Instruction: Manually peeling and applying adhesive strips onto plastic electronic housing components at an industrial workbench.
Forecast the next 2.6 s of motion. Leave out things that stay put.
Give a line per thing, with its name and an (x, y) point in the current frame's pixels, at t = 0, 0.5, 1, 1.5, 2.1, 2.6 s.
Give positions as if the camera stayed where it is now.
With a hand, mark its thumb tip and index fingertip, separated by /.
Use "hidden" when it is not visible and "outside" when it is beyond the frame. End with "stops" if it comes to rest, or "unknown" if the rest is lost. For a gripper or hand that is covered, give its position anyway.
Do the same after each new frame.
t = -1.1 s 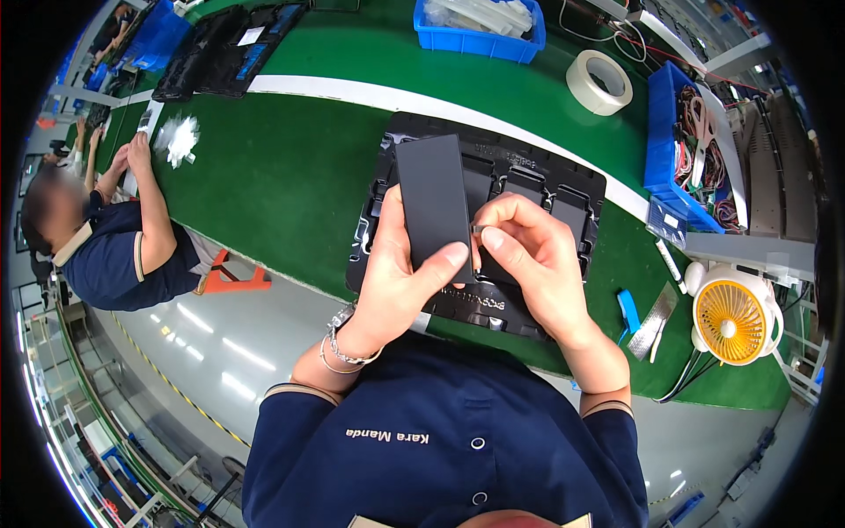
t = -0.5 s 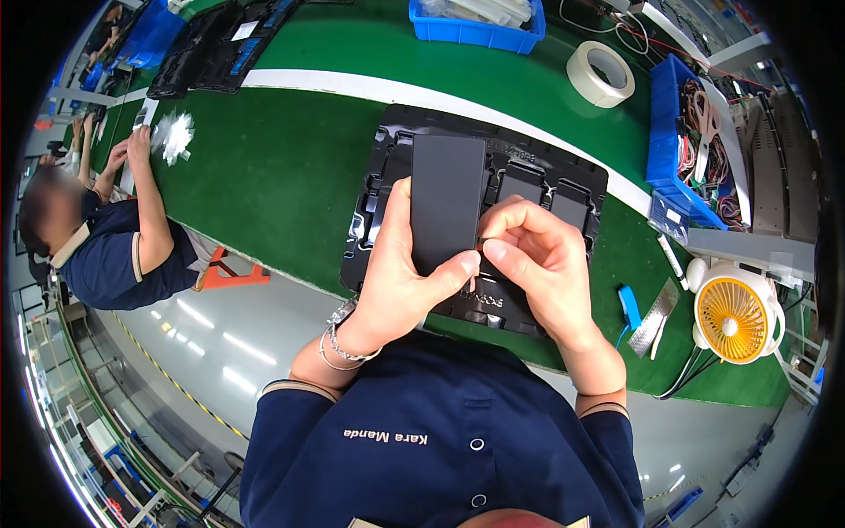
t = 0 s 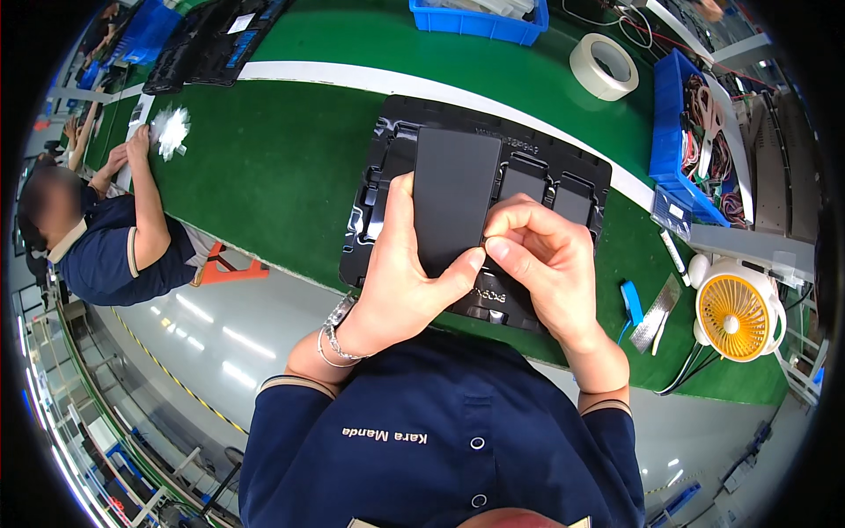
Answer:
flat black rectangular component: (453, 202) (451, 203) (466, 259) (383, 187) (383, 156) hidden
flat black rectangular component: (457, 204) (457, 204) (457, 204) (457, 204) (425, 213) (416, 196)
left hand: (475, 256)/(443, 176) (477, 255)/(442, 177) (477, 252)/(535, 287) (372, 204)/(363, 161) (430, 227)/(427, 185) (447, 240)/(413, 165)
right hand: (489, 245)/(486, 239) (494, 250)/(484, 236) (499, 211)/(505, 218) (490, 179)/(494, 160) (480, 178)/(483, 159) (462, 226)/(461, 229)

